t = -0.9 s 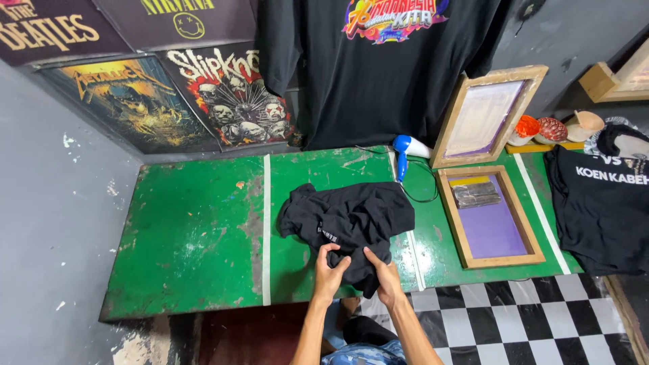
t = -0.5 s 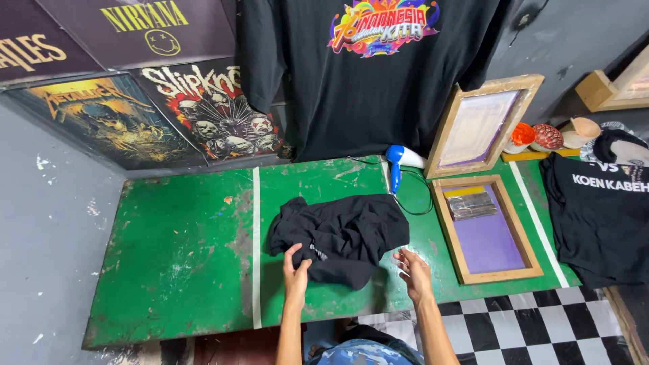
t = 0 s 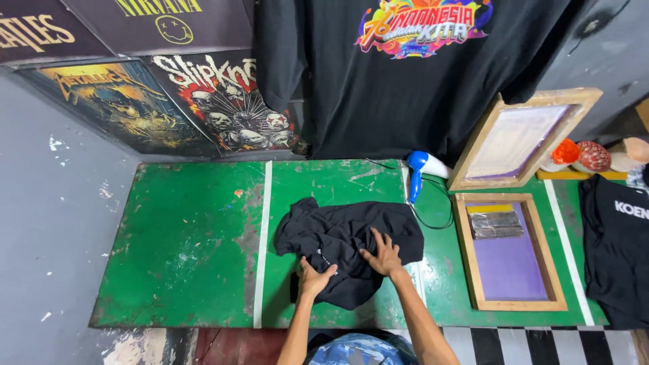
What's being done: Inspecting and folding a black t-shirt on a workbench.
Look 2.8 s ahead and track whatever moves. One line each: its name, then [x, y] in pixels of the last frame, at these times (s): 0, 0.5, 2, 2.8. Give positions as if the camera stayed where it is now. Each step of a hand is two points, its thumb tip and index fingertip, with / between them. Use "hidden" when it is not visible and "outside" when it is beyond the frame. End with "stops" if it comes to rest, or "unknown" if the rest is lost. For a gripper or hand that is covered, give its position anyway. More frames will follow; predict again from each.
black t-shirt with small white print: [348, 248] [345, 273] [365, 344] outside
left hand: [336, 266]/[304, 256] [335, 261]/[350, 252] [338, 332]/[341, 318] [303, 343]/[301, 330]
right hand: [361, 251]/[371, 229] [343, 274]/[356, 287] [391, 360]/[388, 336] outside/[424, 347]

